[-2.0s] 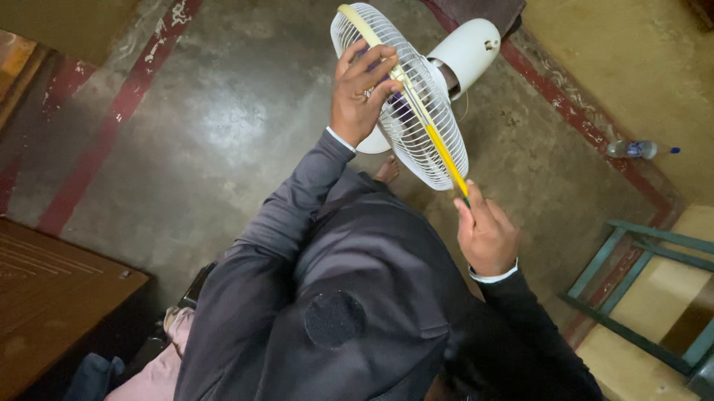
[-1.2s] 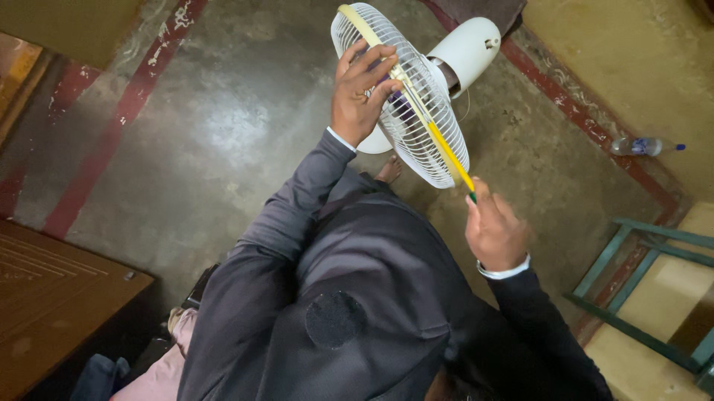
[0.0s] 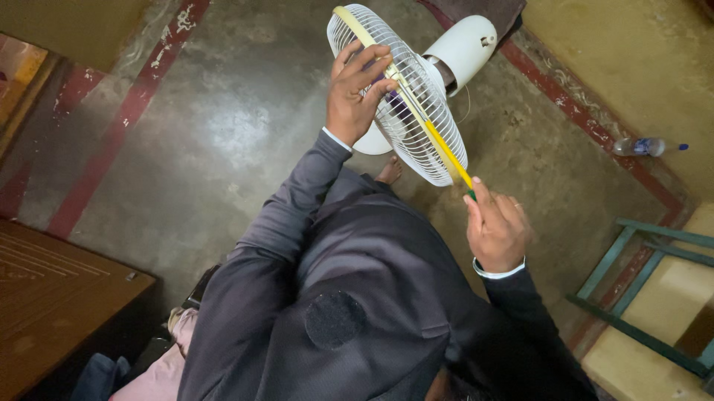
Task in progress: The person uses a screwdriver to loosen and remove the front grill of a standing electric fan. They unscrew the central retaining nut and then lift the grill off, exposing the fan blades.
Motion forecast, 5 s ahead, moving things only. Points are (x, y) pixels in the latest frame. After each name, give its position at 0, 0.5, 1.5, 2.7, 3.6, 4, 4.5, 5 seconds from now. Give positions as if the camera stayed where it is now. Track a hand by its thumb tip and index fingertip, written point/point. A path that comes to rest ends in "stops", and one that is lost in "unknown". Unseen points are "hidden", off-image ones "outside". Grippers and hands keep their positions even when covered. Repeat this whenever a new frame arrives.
yellow screwdriver with green handle: (445, 150) (514, 133) (409, 95) (459, 60) (436, 156) (434, 162) (437, 163) (433, 167)
left hand: (393, 86)/(389, 61) (391, 94)/(375, 60) (387, 139)/(371, 149) (446, 170)/(444, 150) (387, 89)/(384, 60) (389, 86)/(385, 60) (387, 85)/(392, 65) (390, 87)/(396, 68)
right hand: (468, 197)/(475, 178) (501, 200)/(489, 199) (395, 167)/(389, 170) (439, 157)/(469, 109) (459, 203)/(468, 186) (471, 222)/(465, 197) (462, 215)/(471, 197) (458, 214)/(449, 202)

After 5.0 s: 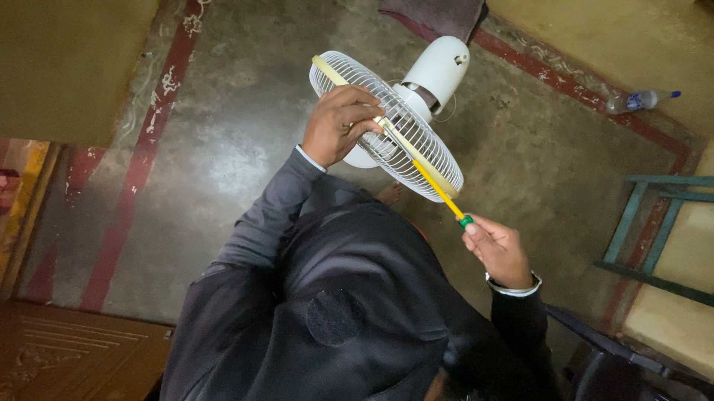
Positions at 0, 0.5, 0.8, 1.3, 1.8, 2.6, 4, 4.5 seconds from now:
right hand: (468, 227)/(457, 216) (474, 230)/(473, 206) (495, 217)/(475, 213) (479, 223)/(484, 207) (476, 221)/(480, 206) (484, 222)/(467, 217) (486, 228)/(489, 210) (483, 224)/(484, 212)

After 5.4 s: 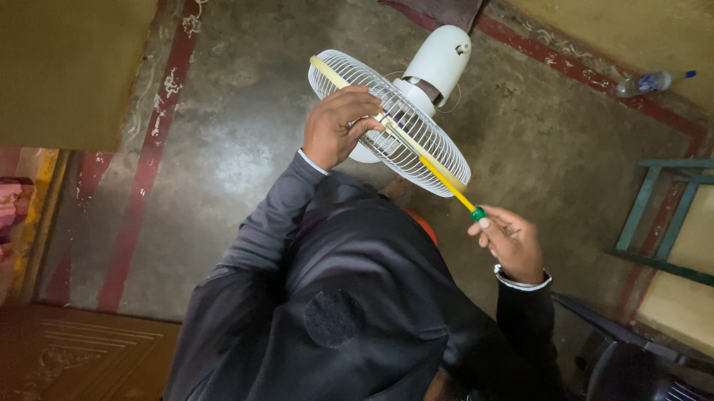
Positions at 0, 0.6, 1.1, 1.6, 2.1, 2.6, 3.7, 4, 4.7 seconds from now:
right hand: (481, 222)/(477, 210) (491, 223)/(486, 205) (490, 218)/(476, 211) (503, 225)/(492, 204) (485, 225)/(487, 206) (483, 227)/(487, 207) (484, 222)/(491, 204) (493, 221)/(490, 207) (484, 224)/(491, 204)

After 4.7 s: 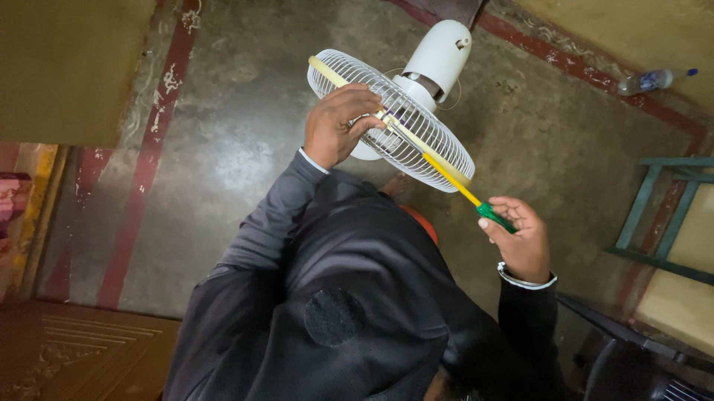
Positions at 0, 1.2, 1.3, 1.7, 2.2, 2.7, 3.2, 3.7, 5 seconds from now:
right hand: (484, 221)/(491, 201) (498, 218)/(495, 202) (500, 212)/(494, 202) (494, 220)/(493, 203) (486, 222)/(490, 199) (482, 220)/(493, 196) (477, 221)/(487, 199) (480, 219)/(488, 201) (487, 224)/(489, 207)

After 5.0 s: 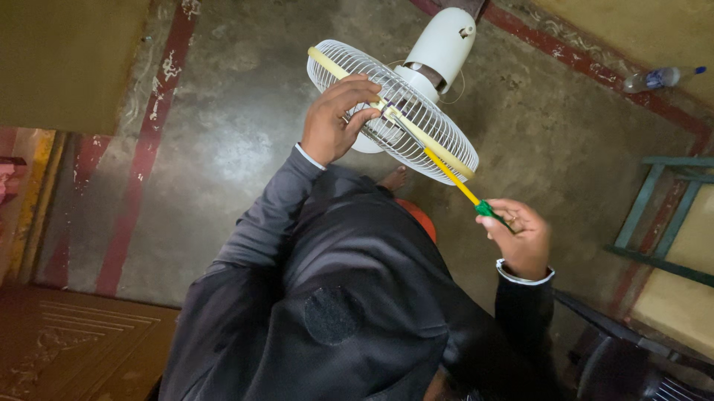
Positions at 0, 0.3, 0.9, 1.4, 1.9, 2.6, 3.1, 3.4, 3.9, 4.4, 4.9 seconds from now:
yellow screwdriver with green handle: (451, 175) (459, 172) (453, 173) (460, 159) (446, 118) (452, 176) stops
right hand: (487, 219)/(489, 202) (531, 211)/(512, 194) (491, 210)/(489, 196) (501, 210)/(502, 190) (450, 173)/(468, 159) (486, 216)/(494, 198) (492, 216)/(497, 199) (509, 218)/(499, 196) (492, 215)/(496, 199) (491, 216)/(497, 200) (495, 215)/(505, 195)

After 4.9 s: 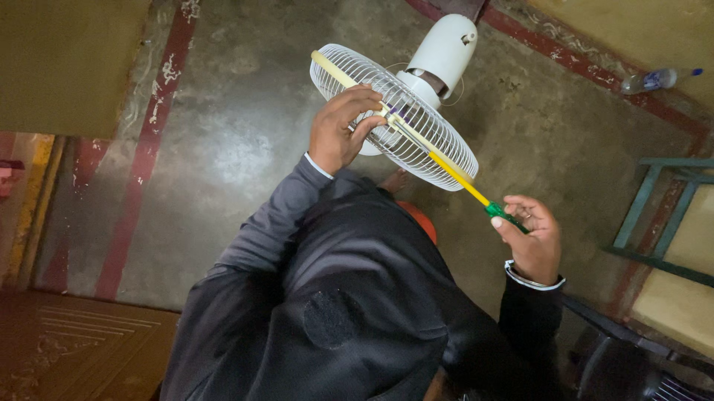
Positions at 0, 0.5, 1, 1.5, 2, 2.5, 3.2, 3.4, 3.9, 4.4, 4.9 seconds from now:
yellow screwdriver with green handle: (457, 178) (456, 178) (454, 178) (453, 180) (453, 179) (453, 178) (473, 136) (444, 140) (446, 136) (451, 162) (449, 175)
right hand: (497, 219)/(507, 199) (493, 218)/(503, 196) (490, 219)/(499, 198) (482, 221)/(491, 200) (483, 220)/(493, 198) (482, 217)/(490, 196) (465, 192)/(484, 180) (450, 182)/(469, 165) (457, 179)/(470, 169) (478, 208)/(487, 189) (481, 217)/(487, 195)

